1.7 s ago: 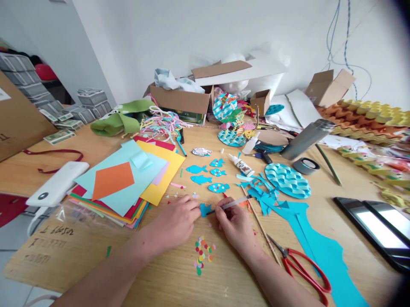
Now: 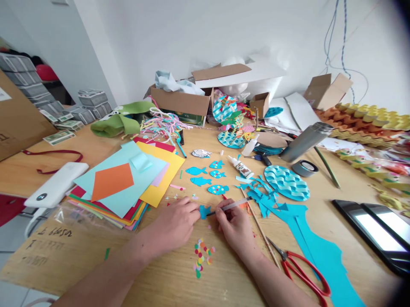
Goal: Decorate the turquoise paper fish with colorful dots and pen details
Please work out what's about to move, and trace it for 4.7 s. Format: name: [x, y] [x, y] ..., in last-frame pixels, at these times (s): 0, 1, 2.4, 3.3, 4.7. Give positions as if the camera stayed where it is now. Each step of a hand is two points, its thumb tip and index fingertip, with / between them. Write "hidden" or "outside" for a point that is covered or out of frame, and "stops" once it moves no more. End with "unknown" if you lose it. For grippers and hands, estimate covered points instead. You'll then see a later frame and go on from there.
black pen with clear barrel: [229, 206] [268, 230] [254, 229] [227, 235] [226, 236]
red pen: hidden [234, 216] [234, 216] hidden [239, 209]
left hand: [189, 219]/[197, 224] [189, 210]/[197, 212] [188, 191]/[180, 209] [188, 192]/[181, 208] [200, 213]/[196, 212]
right hand: [214, 207]/[216, 213] [244, 204]/[237, 198] [239, 200]/[238, 197] [226, 218]/[214, 219] [244, 199]/[234, 196]

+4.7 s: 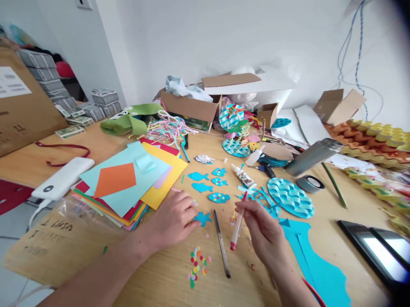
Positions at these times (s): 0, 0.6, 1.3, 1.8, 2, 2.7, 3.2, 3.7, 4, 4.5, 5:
red pen: [239, 221] [225, 232] [231, 224] [240, 222] [247, 226] [229, 236] [235, 232] [238, 234] [230, 234] [236, 228] [240, 223]
small turquoise paper fish: [203, 218] [203, 218] [203, 218] [203, 218] [203, 218] [204, 218] [205, 218] [206, 218] [208, 219] [220, 217] [222, 217]
left hand: [199, 221]/[195, 219] [194, 222]/[194, 223] [193, 223]/[197, 223] [193, 231]/[196, 231] [195, 232]/[199, 231] [195, 230]/[198, 232] [198, 233]/[200, 233] [199, 231]/[200, 233] [198, 229]/[199, 231] [194, 213]/[197, 215] [191, 206]/[197, 208]
right hand: [245, 211]/[235, 207] [212, 231]/[211, 220] [235, 224]/[219, 210] [235, 213]/[228, 206] [235, 211]/[232, 206] [219, 224]/[209, 224] [224, 218]/[216, 218] [224, 220]/[214, 217] [221, 223]/[212, 223] [232, 219]/[223, 218] [235, 217]/[228, 212]

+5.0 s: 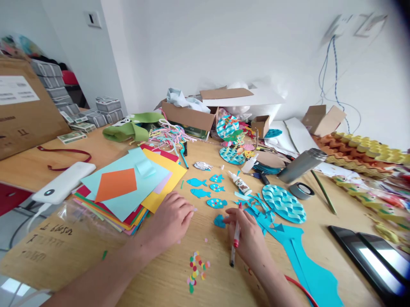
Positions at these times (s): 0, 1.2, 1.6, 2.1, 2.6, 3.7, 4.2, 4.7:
red pen: [238, 226] [221, 191] [208, 187] [205, 185] [207, 184] [217, 197] [224, 214] [232, 225]
longer turquoise paper fish: [200, 193] [200, 193] [200, 193] [200, 193] [200, 193] [201, 211] [203, 227] [206, 227]
left hand: [191, 210]/[196, 212] [177, 191]/[183, 178] [178, 191]/[184, 179] [178, 191]/[184, 180] [179, 192]/[185, 181] [180, 194]/[188, 183] [185, 204]/[196, 203] [191, 228]/[197, 238]
right hand: [233, 222]/[226, 216] [212, 194]/[209, 188] [201, 195]/[198, 185] [208, 196]/[198, 185] [209, 196]/[199, 185] [211, 209]/[203, 198] [216, 217]/[209, 209] [227, 221]/[218, 219]

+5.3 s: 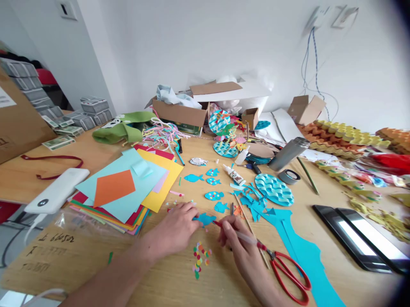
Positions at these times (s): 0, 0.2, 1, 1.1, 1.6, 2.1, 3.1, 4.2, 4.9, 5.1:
red pen: [241, 235] [242, 241] [227, 226] stops
right hand: [223, 221]/[218, 231] [224, 227]/[223, 232] [213, 215]/[216, 222] [213, 217]/[216, 224] stops

